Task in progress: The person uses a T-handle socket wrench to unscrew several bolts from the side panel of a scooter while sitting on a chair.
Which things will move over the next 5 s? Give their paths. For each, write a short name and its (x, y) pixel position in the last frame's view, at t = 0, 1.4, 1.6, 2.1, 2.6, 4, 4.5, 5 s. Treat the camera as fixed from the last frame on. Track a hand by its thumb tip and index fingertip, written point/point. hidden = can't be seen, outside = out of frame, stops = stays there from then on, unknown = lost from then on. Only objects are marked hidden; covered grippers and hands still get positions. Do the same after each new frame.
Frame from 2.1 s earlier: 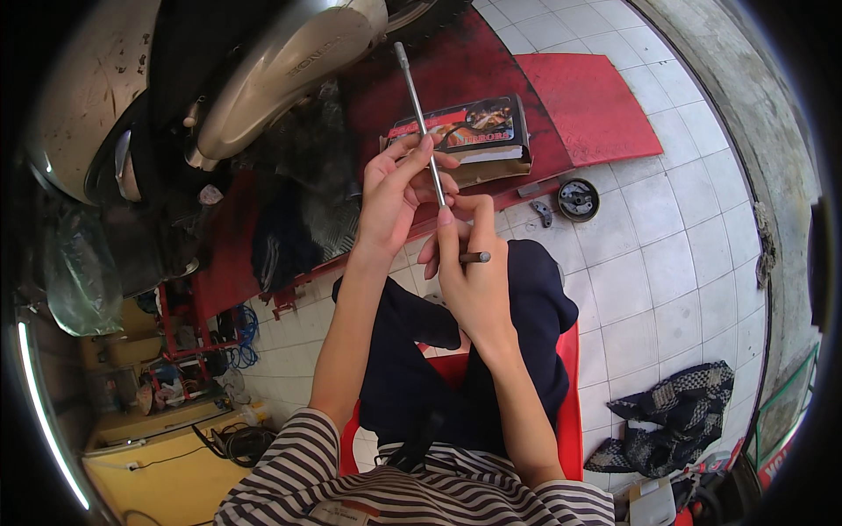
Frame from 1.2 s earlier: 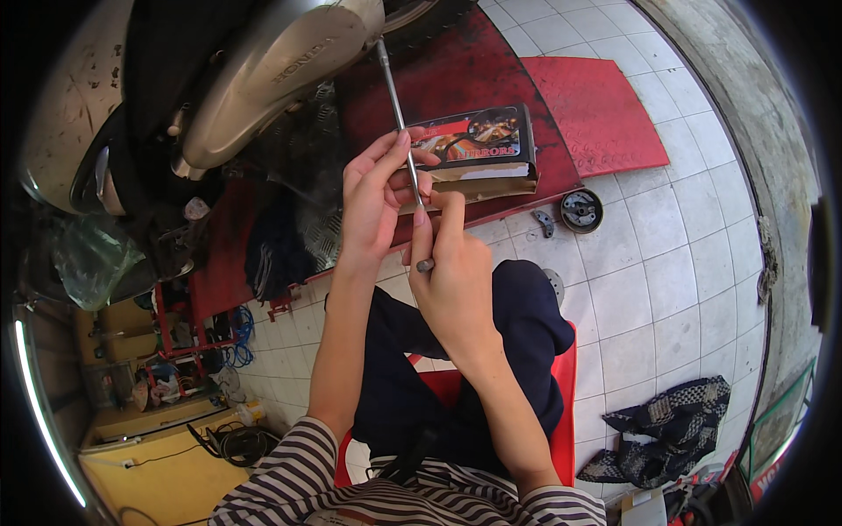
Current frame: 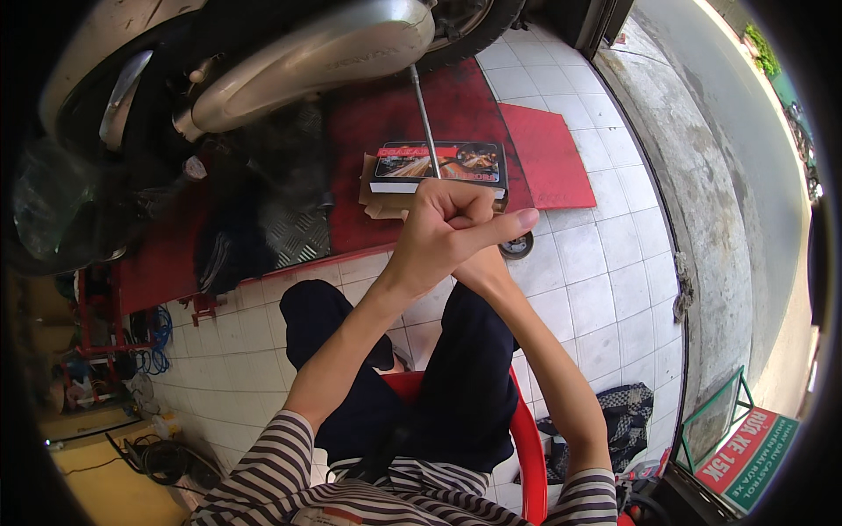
T-handle socket wrench: (432, 147) (436, 166) (429, 170) (411, 156) (422, 164) (432, 159) (440, 156) (444, 161)
left hand: (526, 214)/(454, 234) (497, 297)/(447, 282) (495, 299)/(438, 281) (470, 237)/(441, 210) (406, 90)/(426, 98) (515, 235)/(489, 249) (516, 266)/(456, 265) (503, 287)/(449, 281)
right hand: (427, 232)/(435, 215) (425, 275)/(444, 282) (421, 276)/(436, 281) (385, 242)/(410, 202) (427, 206)/(415, 211) (432, 238)/(442, 212) (448, 285)/(449, 267) (473, 301)/(472, 287)

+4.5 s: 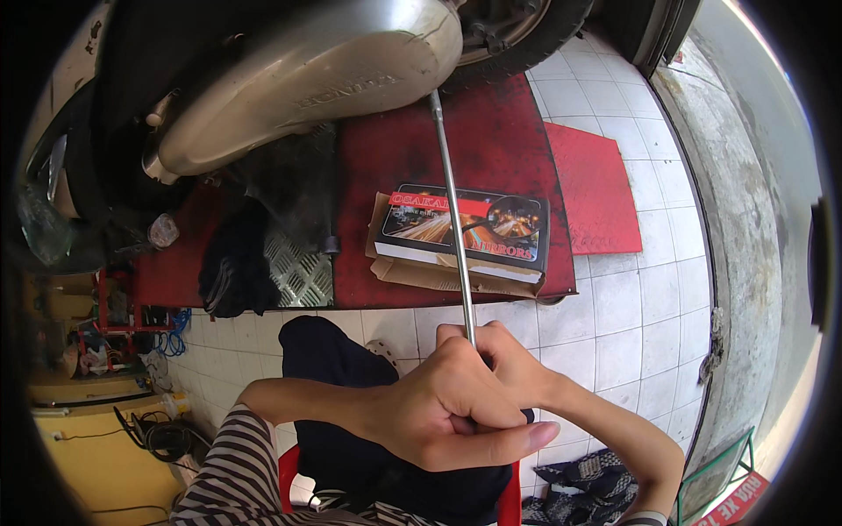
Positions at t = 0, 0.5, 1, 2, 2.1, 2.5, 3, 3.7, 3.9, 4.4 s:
T-handle socket wrench: (457, 234) (465, 229) (463, 228) (449, 320) (447, 365) (431, 383) (418, 383) (443, 366) (451, 366) (451, 364)
left hand: (518, 431)/(440, 429) (491, 463)/(429, 438) (489, 459)/(429, 434) (291, 383)/(295, 386) (291, 381)/(295, 384) (296, 375)/(301, 379) stops
right hand: (447, 392)/(452, 367) (476, 401)/(480, 383) (473, 394)/(481, 379) (470, 378)/(449, 378) (466, 431)/(444, 428) (479, 430)/(455, 453) (466, 425)/(450, 449) (473, 423)/(456, 444) stops

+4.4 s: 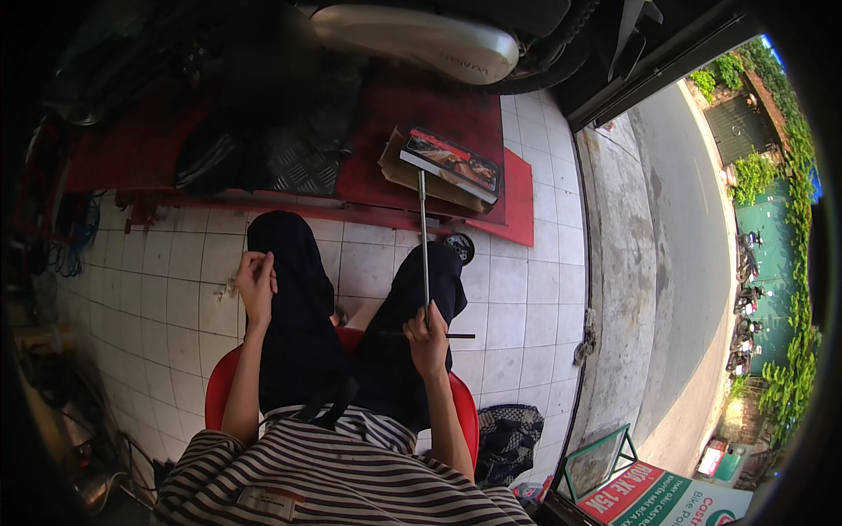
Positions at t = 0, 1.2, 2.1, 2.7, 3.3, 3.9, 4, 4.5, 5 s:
T-handle socket wrench: (425, 252) (468, 230) (408, 259) (450, 264) (475, 234) (472, 233) (471, 234) (449, 267) (457, 233)
small bolt: hidden hidden hidden hidden hidden hidden hidden (395, 129) (384, 115)
right hand: (436, 305)/(422, 320) (475, 274)/(459, 280) (431, 300)/(421, 315) (452, 303)/(440, 311) (484, 271)/(472, 279) (480, 269)/(469, 277) (479, 275)/(468, 283) (461, 313)/(450, 325) (496, 308)/(477, 325)

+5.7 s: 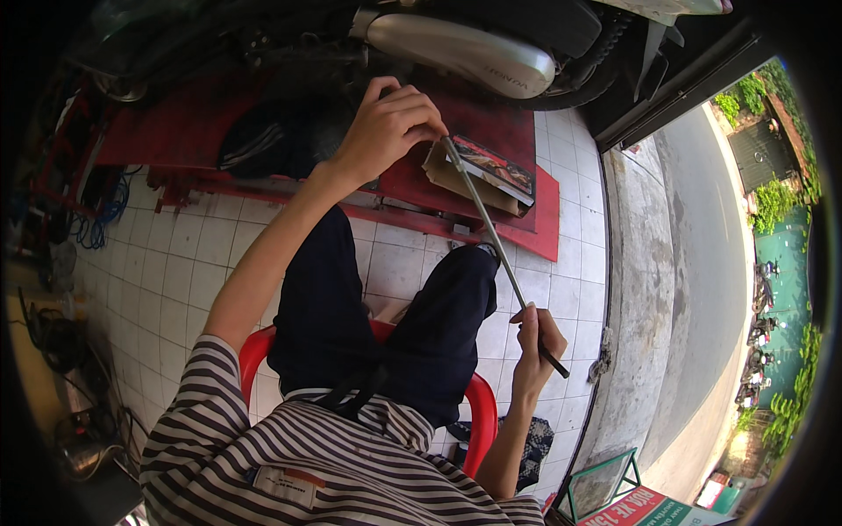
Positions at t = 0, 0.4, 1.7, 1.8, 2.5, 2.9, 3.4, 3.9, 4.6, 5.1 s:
T-handle socket wrench: (492, 234) (493, 243) (480, 212) (480, 204) (452, 108) (448, 99) (437, 96) (438, 95) (421, 83) (421, 73)
small bolt: (443, 135) (434, 151) (437, 99) (444, 88) (432, 12) (428, 7) (428, 5) (429, 5) hidden hidden
left hand: (434, 137)/(438, 132) (427, 150)/(436, 140) (428, 91)/(412, 60) (433, 79)/(423, 63) (430, 20)/(435, 28) (428, 16)/(434, 24) (431, 12)/(434, 22) (431, 11)/(435, 20) (378, 154)/(392, 163) (374, 143)/(362, 146)
right hand: (532, 305)/(515, 322) (539, 306)/(526, 321) (513, 288)/(490, 309) (509, 280)/(485, 301) (467, 162)/(447, 182) (459, 145)/(444, 168) (441, 136)/(421, 156) (439, 130)/(418, 145) (418, 110)/(395, 121) (469, 138)/(504, 118)

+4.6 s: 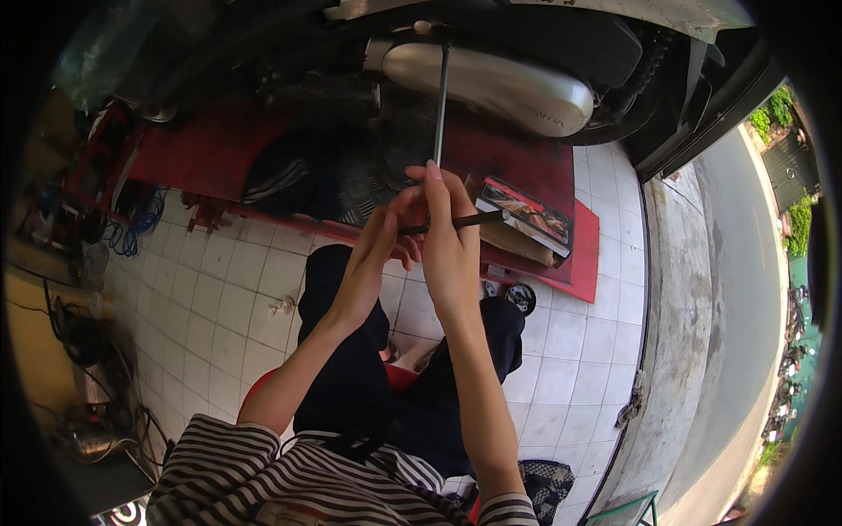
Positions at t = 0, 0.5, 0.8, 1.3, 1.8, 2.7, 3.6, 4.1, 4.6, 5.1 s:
T-handle socket wrench: (439, 129) (434, 120) (424, 115) (434, 116) (429, 117) (433, 115) (410, 107) (413, 110) (433, 113) (423, 104)
left hand: (391, 212)/(410, 220) (383, 204)/(372, 206) (365, 157)/(347, 133) (454, 173)/(446, 179) (464, 221)/(461, 201) (431, 224)/(435, 208) (422, 186)/(399, 139) (427, 200)/(464, 173) (420, 208)/(366, 129) (402, 206)/(422, 168)
right hand: (434, 166)/(410, 174) (491, 204)/(535, 176) (474, 232)/(485, 222) (429, 250)/(444, 217) (494, 233)/(491, 216) (344, 243)/(352, 198) (380, 231)/(386, 211) (523, 202)/(515, 187) (440, 219)/(434, 229) (404, 219)/(399, 210)

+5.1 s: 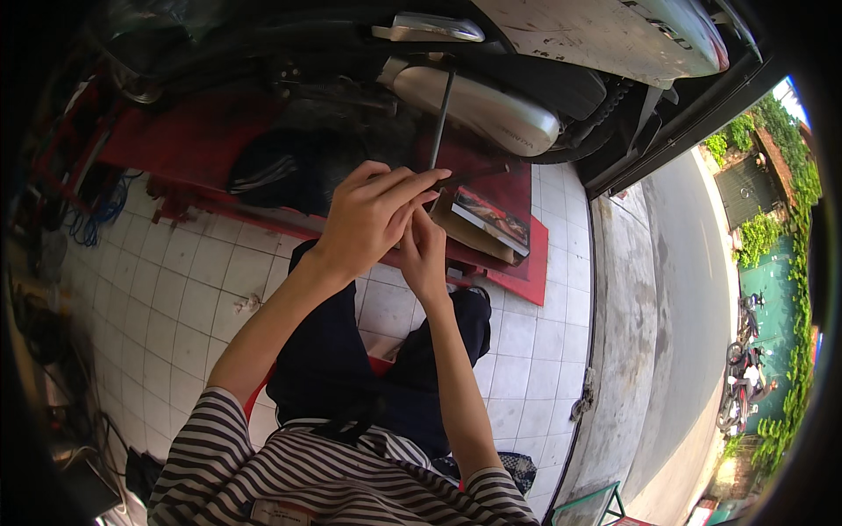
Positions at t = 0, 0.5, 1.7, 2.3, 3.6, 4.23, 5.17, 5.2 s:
T-handle socket wrench: (442, 121) (455, 134) (452, 128) (446, 131) (439, 123) (449, 130) (438, 121) (435, 122)
left hand: (423, 198)/(447, 170) (446, 197)/(452, 136) (447, 178)/(393, 120) (423, 202)/(446, 186) (431, 187)/(424, 156) (439, 196)/(434, 189) (425, 184)/(431, 171) (424, 184)/(433, 170)
right hand: (409, 212)/(402, 205) (456, 220)/(456, 221) (448, 213)/(453, 208) (495, 199)/(504, 183) (478, 206)/(482, 188) (450, 247)/(449, 236) (467, 225)/(470, 213) (480, 221)/(485, 208)

